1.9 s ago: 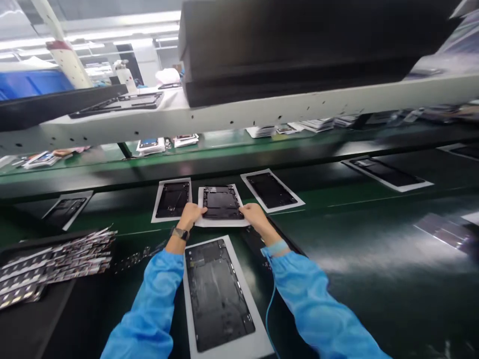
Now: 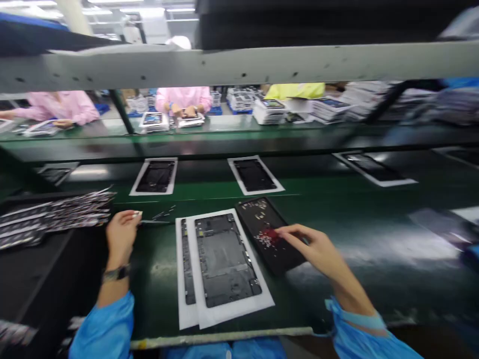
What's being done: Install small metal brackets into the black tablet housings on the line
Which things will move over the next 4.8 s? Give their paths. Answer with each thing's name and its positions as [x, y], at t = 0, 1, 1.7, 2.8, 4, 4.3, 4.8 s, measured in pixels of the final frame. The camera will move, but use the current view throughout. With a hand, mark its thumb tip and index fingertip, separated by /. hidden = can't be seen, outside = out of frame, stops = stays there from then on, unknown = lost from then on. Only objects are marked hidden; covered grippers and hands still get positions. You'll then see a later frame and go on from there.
thin flex cable with metal connector: [150, 220] [215, 271] [219, 275] [222, 273] [224, 276] stops
left hand: [142, 215]/[140, 214] [216, 244]/[218, 243] stops
right hand: [281, 234]/[280, 236] [222, 246]/[220, 250] [221, 244]/[223, 252] [224, 243]/[223, 251] [224, 246]/[224, 255] [225, 249]/[217, 248] [219, 250]/[214, 245]

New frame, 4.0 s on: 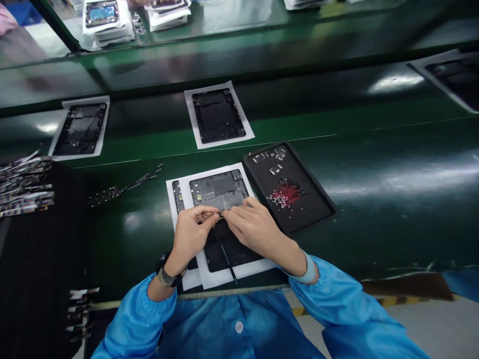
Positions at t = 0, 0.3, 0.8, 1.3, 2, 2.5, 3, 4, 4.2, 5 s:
thin flex cable with metal connector: [227, 249] [228, 246] [229, 246] [191, 190] [240, 214] [245, 215] [249, 217] [254, 221] [252, 219] [204, 104]
left hand: [219, 215]/[220, 212] [217, 213]/[217, 211] [217, 212]/[217, 210] [164, 219]/[153, 202] [242, 240]/[230, 234] [248, 241]/[237, 235] [249, 244]/[239, 237] [253, 249]/[241, 242] [253, 248]/[241, 242] [202, 179]/[205, 180]
right hand: [227, 215]/[227, 222] [227, 218]/[217, 217] [220, 219]/[213, 213] [253, 233]/[247, 231] [254, 240]/[248, 237] [254, 243]/[252, 248] [253, 244]/[252, 249] [248, 247]/[252, 251] [248, 247]/[252, 252] [231, 177]/[227, 165]

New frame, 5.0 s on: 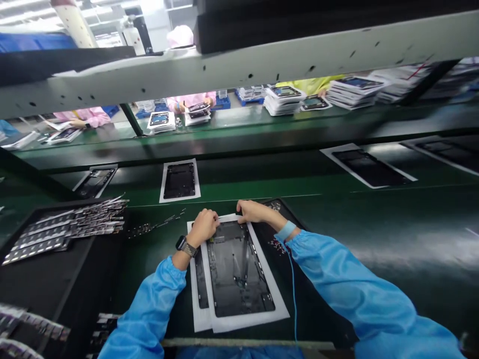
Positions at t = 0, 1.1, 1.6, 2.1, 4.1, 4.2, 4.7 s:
black tablet housing on white sheet: [237, 268] [215, 174] stops
black tablet housing on white sheet: [180, 181] [170, 181] [167, 181] [178, 191] [201, 278] stops
thin flex cable with metal connector: hidden hidden hidden hidden [154, 227] [153, 227] [168, 232]
left hand: [216, 222]/[218, 223] [181, 159]/[175, 157] [154, 174]/[147, 175] [162, 197]/[165, 199] [151, 226]/[148, 227] [150, 227]/[146, 227] [167, 232]/[160, 222]

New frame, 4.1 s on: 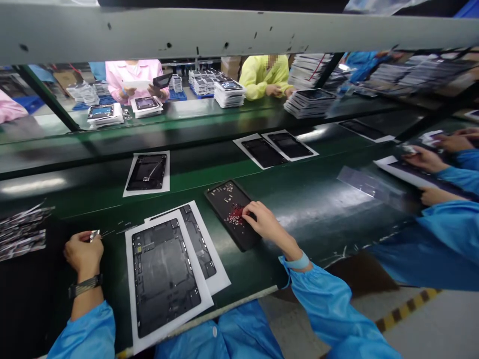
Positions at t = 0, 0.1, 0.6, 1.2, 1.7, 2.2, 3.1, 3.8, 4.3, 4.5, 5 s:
thin flex cable with metal connector: [103, 234] [102, 234] [112, 233] [170, 257] [184, 259] [182, 267] [181, 268] [181, 270] [182, 270] [158, 249] [150, 259]
left hand: [98, 234]/[94, 235] [97, 236]/[91, 235] [110, 232]/[100, 223] [166, 244]/[165, 233] [179, 239]/[184, 235] [181, 242]/[189, 239] [181, 244]/[188, 241] [182, 250]/[185, 247] [183, 250]/[186, 247] [159, 242]/[158, 236] [143, 280]/[139, 275]
right hand: [244, 214]/[244, 219] [244, 213]/[244, 217] [249, 217]/[246, 221] [218, 220]/[217, 224] [187, 240]/[187, 243] [187, 242]/[187, 246] [186, 244]/[187, 247] [184, 249]/[186, 251] [185, 251]/[186, 251] [197, 228]/[194, 227] [176, 282]/[177, 288]

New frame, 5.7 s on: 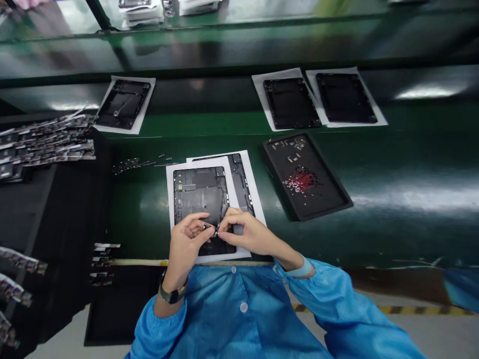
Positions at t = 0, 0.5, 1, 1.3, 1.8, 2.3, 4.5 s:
black tablet housing on white sheet: [290, 103] [290, 103] [290, 103] [290, 103] [290, 103] [290, 103] [272, 187]
left hand: [216, 227]/[209, 214] [216, 229]/[211, 228] [213, 229]/[210, 229] [215, 231]/[210, 230] [219, 232]/[212, 232] [182, 194]/[184, 187] [198, 140]/[202, 150]
right hand: [219, 234]/[220, 237] [219, 234]/[220, 237] [220, 233]/[220, 237] [219, 235]/[220, 238] [219, 237]/[221, 239] [253, 188]/[246, 191] [281, 171]/[277, 175]

